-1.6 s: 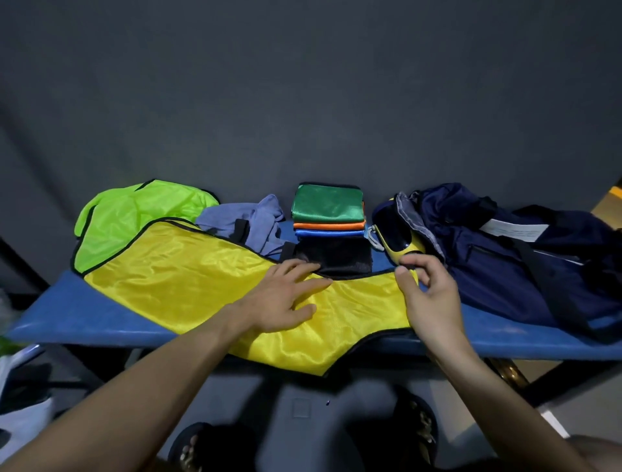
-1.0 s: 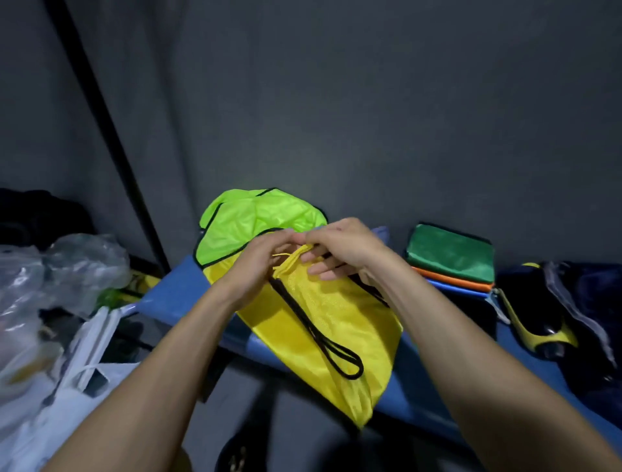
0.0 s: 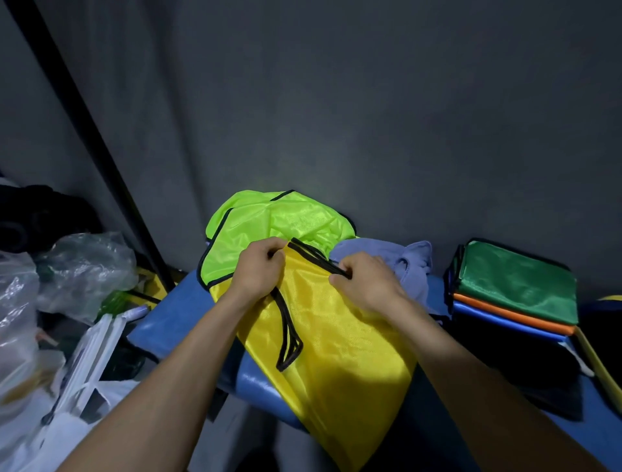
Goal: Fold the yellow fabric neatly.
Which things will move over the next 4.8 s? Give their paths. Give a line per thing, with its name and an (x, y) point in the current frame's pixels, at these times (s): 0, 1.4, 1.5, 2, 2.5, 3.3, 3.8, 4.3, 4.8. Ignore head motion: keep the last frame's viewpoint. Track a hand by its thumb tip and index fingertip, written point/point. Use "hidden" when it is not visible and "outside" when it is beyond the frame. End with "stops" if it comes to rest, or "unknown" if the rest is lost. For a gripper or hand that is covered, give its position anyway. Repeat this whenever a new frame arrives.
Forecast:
yellow vest with black trim: (330, 346) (322, 347) (323, 346) (337, 368) (350, 379) (349, 388) (331, 379) (317, 372) (315, 371)
left hand: (280, 249)/(292, 249) (290, 245)/(282, 238) (289, 246)/(280, 240) (285, 259)/(275, 263) (279, 288)/(268, 295) (290, 294)/(275, 283) (279, 283)/(269, 275) (265, 269)/(259, 276) (265, 270)/(261, 276)
right hand: (332, 275)/(352, 284) (393, 342)/(409, 377) (390, 344)/(407, 377) (418, 351)/(435, 359) (448, 348)/(463, 324) (442, 331)/(457, 328) (430, 334)/(439, 341) (417, 332)/(413, 331) (413, 333)/(415, 330)

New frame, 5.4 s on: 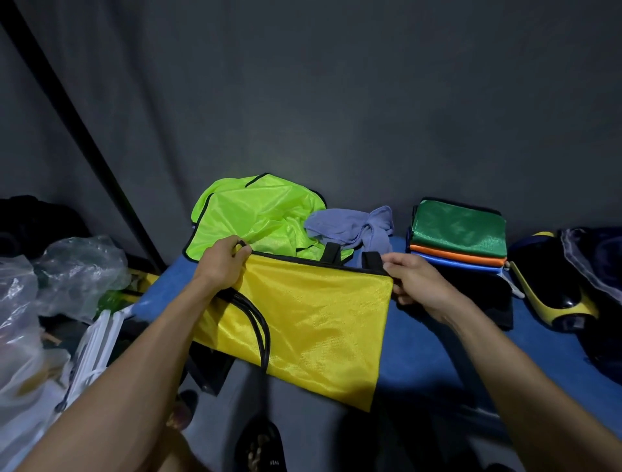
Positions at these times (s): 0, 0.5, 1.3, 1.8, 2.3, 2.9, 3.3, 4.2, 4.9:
yellow vest with black trim: (299, 321) (300, 321) (311, 322) (277, 310) (261, 300) (262, 295) (255, 296) (316, 302) (344, 306)
left hand: (248, 242)/(245, 250) (257, 239)/(244, 226) (343, 317)/(332, 270) (286, 244)/(291, 260) (249, 274)/(245, 286) (236, 276)/(238, 276) (226, 289)/(223, 260) (286, 251)/(291, 263) (309, 260)/(307, 268)
right hand: (385, 264)/(372, 271) (370, 278)/(399, 275) (363, 315)/(362, 318) (301, 267)/(303, 268) (239, 284)/(251, 253) (280, 354)/(277, 346) (289, 375)/(271, 353) (367, 222)/(361, 228) (397, 335)/(394, 327)

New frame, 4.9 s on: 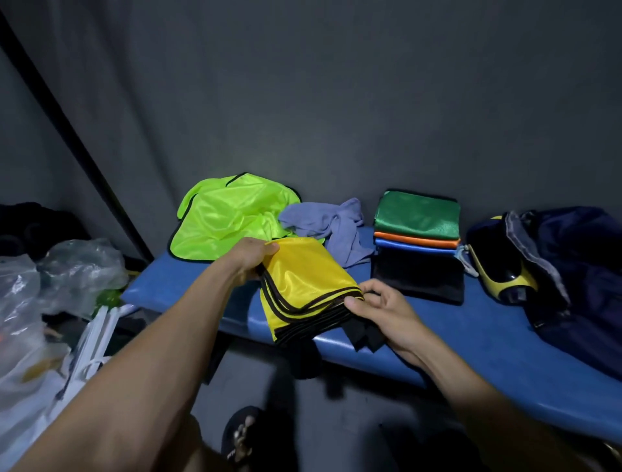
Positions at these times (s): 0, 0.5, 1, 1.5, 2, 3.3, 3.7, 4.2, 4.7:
yellow vest with black trim: (307, 285) (307, 288) (299, 288) (297, 288) (297, 290) (296, 292) (295, 289) (293, 293) (295, 294)
left hand: (279, 246)/(279, 255) (282, 250)/(279, 256) (283, 243)/(279, 247) (286, 289)/(253, 299) (275, 301)/(245, 305) (312, 325)/(304, 334) (317, 331)/(316, 331) (240, 311)/(242, 322) (270, 365)/(270, 366)
right hand: (342, 302)/(350, 301) (349, 317)/(371, 318) (332, 328)/(316, 313) (335, 332)/(304, 318) (370, 357)/(336, 343) (337, 314)/(348, 327) (324, 308)/(337, 301) (328, 316)/(320, 318) (338, 342)/(316, 322)

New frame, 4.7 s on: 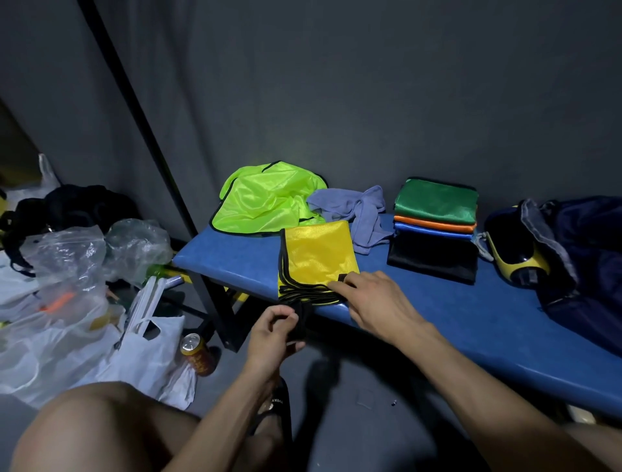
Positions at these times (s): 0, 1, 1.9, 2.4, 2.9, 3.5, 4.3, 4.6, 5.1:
left hand: (294, 318)/(294, 318) (299, 274)/(291, 283) (298, 292)/(304, 275) (296, 261)/(275, 281) (304, 234)/(283, 254) (290, 244)/(286, 253) (302, 249)/(301, 254) (298, 256)/(303, 257) (292, 262)/(294, 270)
right hand: (354, 306)/(335, 288) (343, 311)/(324, 277) (331, 314)/(335, 285) (342, 278)/(337, 264) (350, 241)/(350, 250) (346, 242)/(354, 249) (299, 235)/(305, 238) (297, 238)/(304, 240) (300, 232)/(309, 238)

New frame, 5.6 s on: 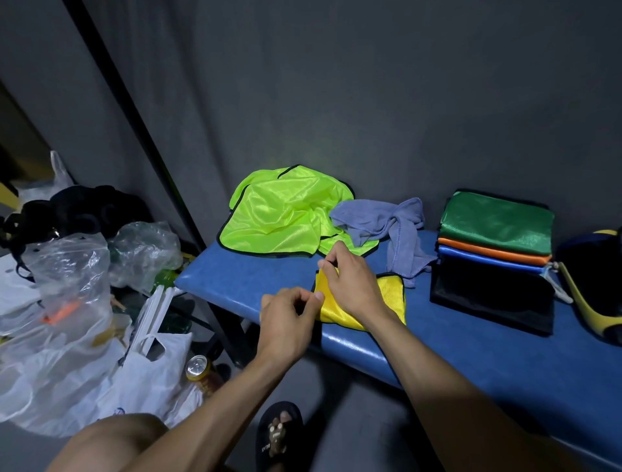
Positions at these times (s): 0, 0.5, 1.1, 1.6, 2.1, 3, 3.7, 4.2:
yellow vest with black trim: (358, 301) (357, 301) (356, 294) (355, 292) (353, 290) (358, 295) (357, 304) (366, 312)
left hand: (320, 291)/(317, 315) (321, 260)/(311, 287) (311, 263)/(306, 284) (317, 263)/(316, 260) (314, 259)/(316, 261) (332, 255)/(326, 268) (325, 270)/(326, 281) (341, 278)/(332, 295)
right hand: (322, 258)/(332, 265) (324, 260)/(331, 268) (393, 267)/(395, 281) (389, 266)/(387, 264) (390, 259)/(376, 263) (389, 259)/(406, 257) (377, 264)/(389, 278) (383, 272)/(404, 278)

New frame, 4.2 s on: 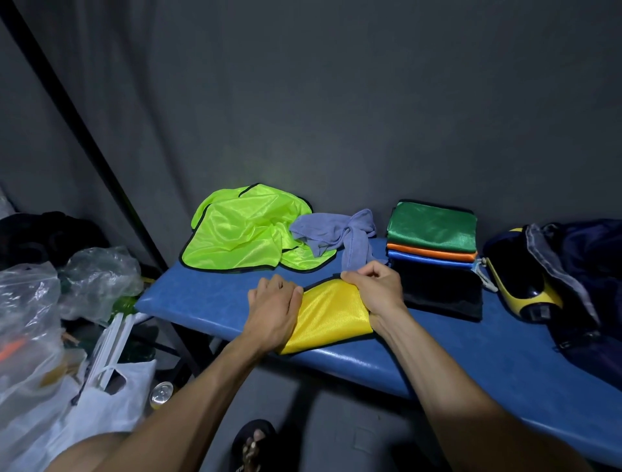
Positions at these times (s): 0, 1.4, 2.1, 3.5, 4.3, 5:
yellow vest with black trim: (326, 315) (430, 284) (431, 283) (422, 279) (422, 277) (429, 279)
left hand: (300, 286)/(294, 303) (416, 247)/(411, 253) (415, 245)/(410, 253) (403, 275)/(395, 281) (398, 246)/(387, 264) (392, 243)/(388, 261)
right hand: (338, 277)/(356, 280) (462, 254)/(464, 263) (464, 249)/(471, 261) (419, 263)/(417, 256) (423, 261)/(421, 254) (473, 257)/(473, 268)

